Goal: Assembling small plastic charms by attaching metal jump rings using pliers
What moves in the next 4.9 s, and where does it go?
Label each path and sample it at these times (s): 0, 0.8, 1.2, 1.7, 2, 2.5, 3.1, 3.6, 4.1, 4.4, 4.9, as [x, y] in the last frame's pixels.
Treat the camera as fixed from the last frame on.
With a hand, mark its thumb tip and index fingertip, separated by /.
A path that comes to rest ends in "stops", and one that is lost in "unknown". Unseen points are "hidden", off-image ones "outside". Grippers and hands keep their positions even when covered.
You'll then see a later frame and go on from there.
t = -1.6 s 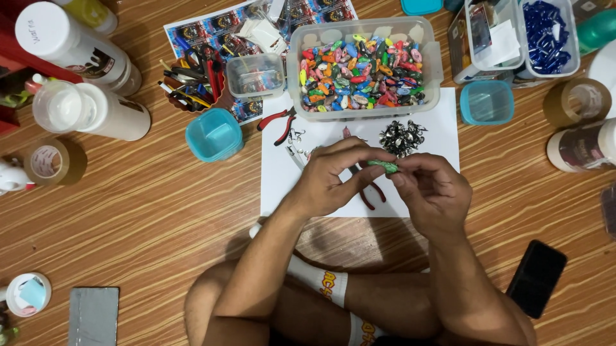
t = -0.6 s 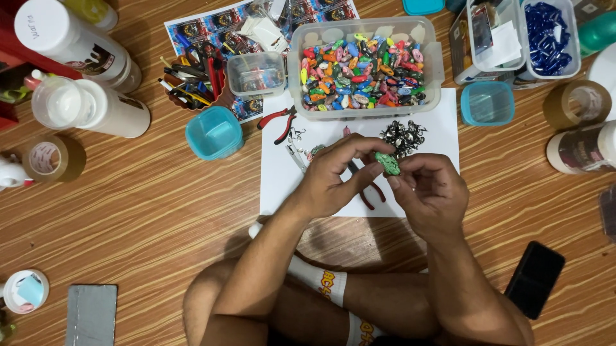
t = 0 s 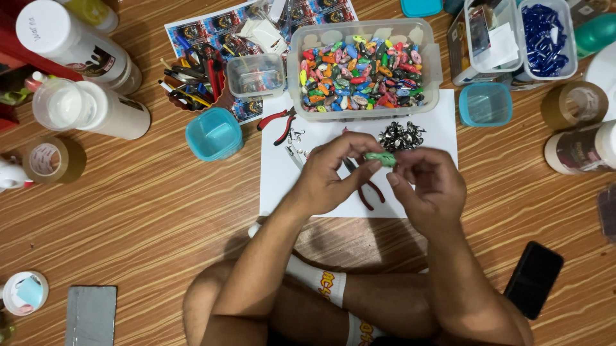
green plastic charm: [380, 159] [359, 138] [356, 139] [368, 155] [379, 165] [380, 171] [378, 173] [382, 177] [366, 166] [365, 159] [378, 172]
red-handled long-nose pliers: [359, 181] [359, 181] [353, 186] [415, 212] [441, 231] [428, 214] [424, 206] [422, 196] [408, 188] [382, 179] [364, 184]
left hand: [378, 166]/[380, 145] [358, 152]/[363, 133] [354, 153]/[361, 134] [364, 168]/[375, 150] [373, 177]/[386, 159] [374, 180]/[392, 163] [374, 183]/[392, 166] [374, 184]/[393, 172] [363, 173]/[380, 161] [359, 172]/[370, 143] [366, 166]/[378, 162]
right hand: [388, 175]/[405, 155] [365, 165]/[367, 158] [356, 186]/[369, 174] [408, 180]/[411, 167] [420, 192]/[411, 174] [420, 194]/[411, 177] [418, 193]/[410, 184] [415, 186]/[418, 189] [403, 186]/[403, 184] [382, 184]/[385, 172] [362, 187]/[366, 173]

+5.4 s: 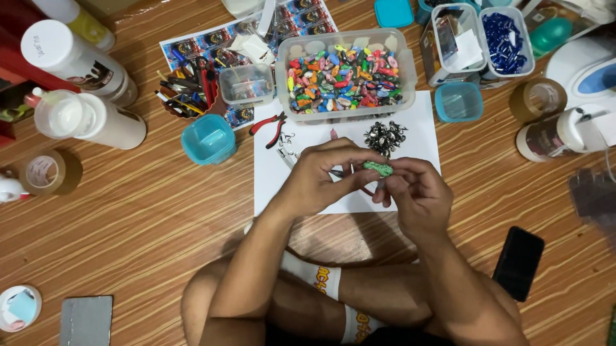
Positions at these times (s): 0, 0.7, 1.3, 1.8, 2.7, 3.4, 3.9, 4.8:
green plastic charm: [377, 169] [383, 171] [385, 171] [385, 175] [362, 154] [364, 154] [370, 163] [371, 175]
red-handled long-nose pliers: [356, 185] [356, 185] [356, 185] [356, 185] [364, 188] [360, 182] [421, 168] [416, 195]
left hand: [377, 179]/[382, 160] [384, 183]/[390, 164] [381, 183]/[389, 158] [378, 180]/[386, 163] [372, 170]/[369, 140] [370, 165]/[369, 139] [374, 174]/[373, 151] [377, 202]/[378, 175]
right hand: [390, 178]/[392, 164] [396, 182]/[400, 165] [393, 187]/[401, 170] [394, 189]/[406, 176] [365, 198]/[370, 182] [359, 192]/[368, 178] [412, 175]/[403, 168] [423, 197]/[413, 183]

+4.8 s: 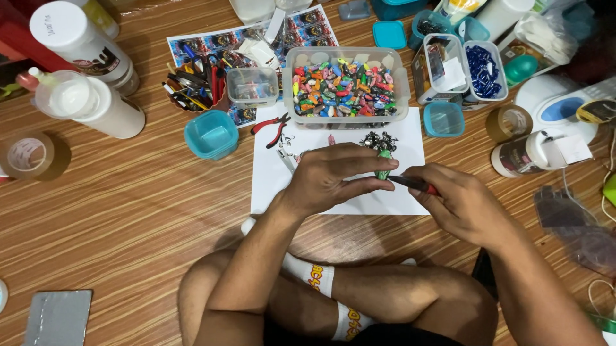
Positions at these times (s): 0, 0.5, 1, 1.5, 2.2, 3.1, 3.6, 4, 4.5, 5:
green plastic charm: [383, 165] [395, 187] [396, 198] [364, 163] [387, 177] [375, 168] [373, 168] [372, 160] [352, 137] [345, 125]
red-handled long-nose pliers: [420, 185] [424, 194] [416, 186] [432, 170] [444, 169] [427, 186] [423, 186] [420, 177] [397, 147] [390, 142]
left hand: [385, 190]/[391, 164] [389, 209]/[401, 190] [385, 208]/[407, 202] [373, 181]/[373, 153] [395, 189]/[400, 164] [380, 189]/[382, 165] [380, 189]/[379, 168] [380, 178]/[377, 158] [360, 150]/[358, 136] [337, 132]/[349, 117]
right hand: [418, 194]/[410, 181] [421, 201]/[423, 201] [412, 194]/[410, 189] [415, 180]/[410, 163] [400, 174]/[397, 174] [444, 196]/[435, 179] [438, 194]/[432, 174] [430, 185]/[435, 187] [412, 143]/[420, 140] [397, 150]/[399, 142]

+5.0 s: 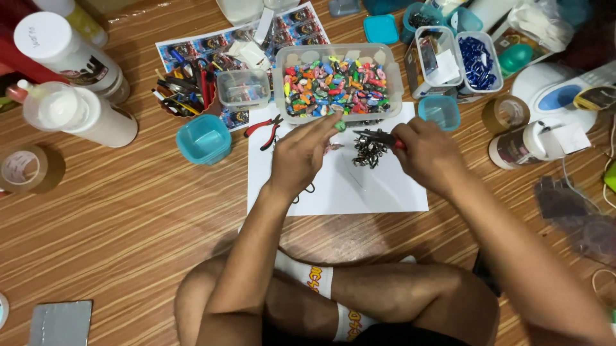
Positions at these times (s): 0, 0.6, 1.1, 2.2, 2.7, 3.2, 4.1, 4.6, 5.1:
green plastic charm: [340, 126] [379, 150] [381, 154] [385, 158] [386, 154] [386, 153] [383, 154] [379, 148] [370, 145]
red-handled long-nose pliers: [388, 139] [428, 171] [428, 172] [433, 185] [441, 167] [433, 165] [422, 184] [408, 185] [419, 156]
left hand: [332, 133]/[343, 118] [377, 154]/[383, 137] [380, 154]/[389, 144] [378, 159]/[385, 141] [384, 159]/[386, 141] [386, 160]/[381, 141] [381, 160]/[379, 145] [372, 149]/[376, 128] [382, 158]/[375, 130]
right hand: [396, 147]/[397, 139] [383, 162]/[389, 149] [388, 167]/[396, 156] [387, 174]/[403, 169] [393, 167]/[403, 155] [384, 170]/[395, 148] [385, 171]/[390, 152] [383, 171]/[389, 145] [403, 163]/[401, 153]

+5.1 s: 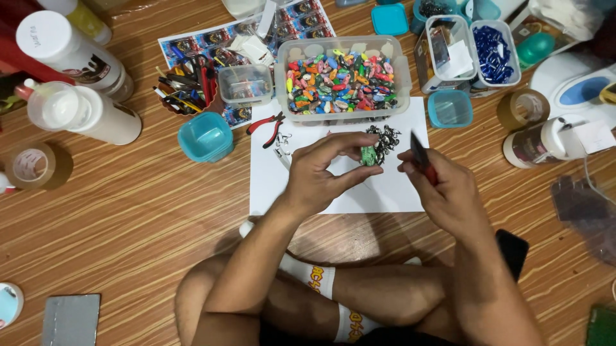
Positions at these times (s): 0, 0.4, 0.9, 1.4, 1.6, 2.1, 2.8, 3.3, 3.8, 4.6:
green plastic charm: [368, 155] [365, 158] [364, 160] [362, 162] [361, 163] [358, 156] [354, 162] [351, 137] [357, 142] [380, 167]
red-handled long-nose pliers: [424, 163] [422, 168] [425, 170] [431, 165] [430, 158] [423, 145] [421, 158] [388, 168] [354, 179] [362, 179]
left hand: [380, 168]/[373, 139] [371, 175]/[371, 147] [374, 177]/[371, 158] [373, 174]/[366, 159] [373, 173]/[365, 160] [366, 163]/[360, 156] [367, 176]/[362, 160] [340, 139]/[353, 123] [354, 152]/[354, 131] [381, 175]/[386, 158]
right hand: [406, 170]/[404, 160] [438, 177]/[425, 155] [448, 173]/[440, 156] [455, 156]/[465, 152] [446, 134]/[467, 127] [441, 104]/[462, 118] [444, 150]/[445, 139] [380, 172]/[385, 165] [352, 188]/[362, 176] [388, 178]/[396, 164]

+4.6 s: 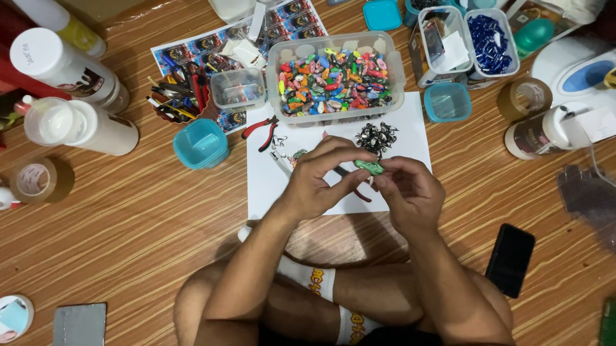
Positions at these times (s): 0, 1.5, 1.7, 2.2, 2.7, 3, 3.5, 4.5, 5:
green plastic charm: [369, 167] [414, 127] [453, 113] [425, 121] [431, 124] [385, 139] [337, 161] [326, 153] [343, 155]
left hand: [369, 175]/[372, 158] [375, 179]/[368, 162] [371, 178]/[365, 164] [370, 174]/[362, 162] [369, 175]/[363, 163] [368, 175]/[362, 161] [362, 174]/[359, 159] [324, 131]/[320, 123] [329, 139]/[325, 130]
right hand: [379, 177]/[386, 163] [368, 183]/[370, 164] [372, 180]/[372, 162] [378, 180]/[381, 169] [372, 179]/[375, 166] [372, 177]/[380, 167] [367, 176]/[370, 158] [344, 166]/[346, 155] [345, 158]/[348, 160]

